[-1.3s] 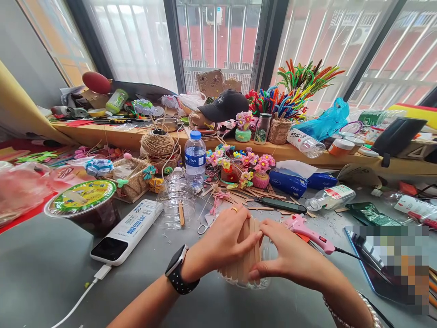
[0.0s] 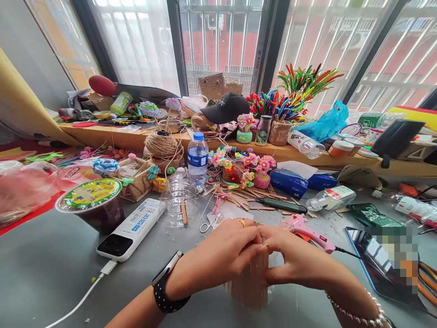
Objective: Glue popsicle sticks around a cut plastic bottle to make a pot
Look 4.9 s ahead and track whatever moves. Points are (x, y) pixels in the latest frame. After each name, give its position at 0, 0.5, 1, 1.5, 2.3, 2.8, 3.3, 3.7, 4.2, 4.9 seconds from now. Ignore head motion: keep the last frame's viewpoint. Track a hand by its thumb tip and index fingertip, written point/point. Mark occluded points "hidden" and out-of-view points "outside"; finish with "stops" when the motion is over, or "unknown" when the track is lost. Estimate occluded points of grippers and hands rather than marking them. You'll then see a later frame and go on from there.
plastic bottle pot covered with popsicle sticks: (249, 274) (244, 272) (244, 257) (240, 243) (230, 247) (222, 247) (227, 252) (227, 254) (237, 238) (232, 222)
wooden popsicle stick: hidden hidden hidden hidden hidden hidden hidden hidden (277, 176) (333, 152)
left hand: (262, 249)/(256, 258) (216, 207)/(214, 211) (221, 219)/(222, 221) (220, 212)/(223, 213) (207, 224)/(206, 233) (201, 224)/(200, 232) (213, 227)/(203, 238) (208, 227)/(205, 237) (220, 215)/(214, 228) (218, 201)/(216, 202)
right hand: (263, 283)/(249, 272) (267, 318)/(258, 301) (265, 304)/(251, 276) (259, 271)/(248, 260) (268, 218)/(273, 226) (248, 203)/(249, 200) unknown

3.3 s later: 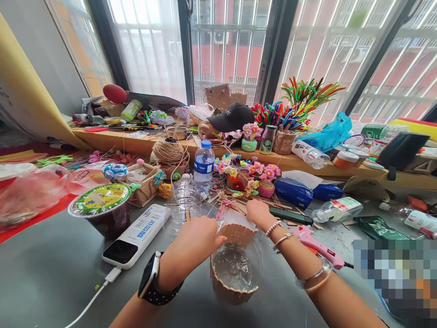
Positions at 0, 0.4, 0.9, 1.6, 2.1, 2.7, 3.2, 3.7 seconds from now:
plastic bottle pot covered with popsicle sticks: (235, 262) (236, 264) (246, 248) (239, 231) (242, 222) (239, 222) (243, 241) (243, 241)
wooden popsicle stick: hidden hidden (284, 185) (341, 164) (333, 164) (373, 170) (263, 204) (244, 220)
left hand: (221, 236)/(210, 246) (216, 236)/(212, 246) (228, 224)/(221, 237) (225, 209)/(222, 210) (270, 255)/(255, 248) (252, 253)/(245, 255) (259, 222)/(252, 193) (244, 202)/(238, 192)

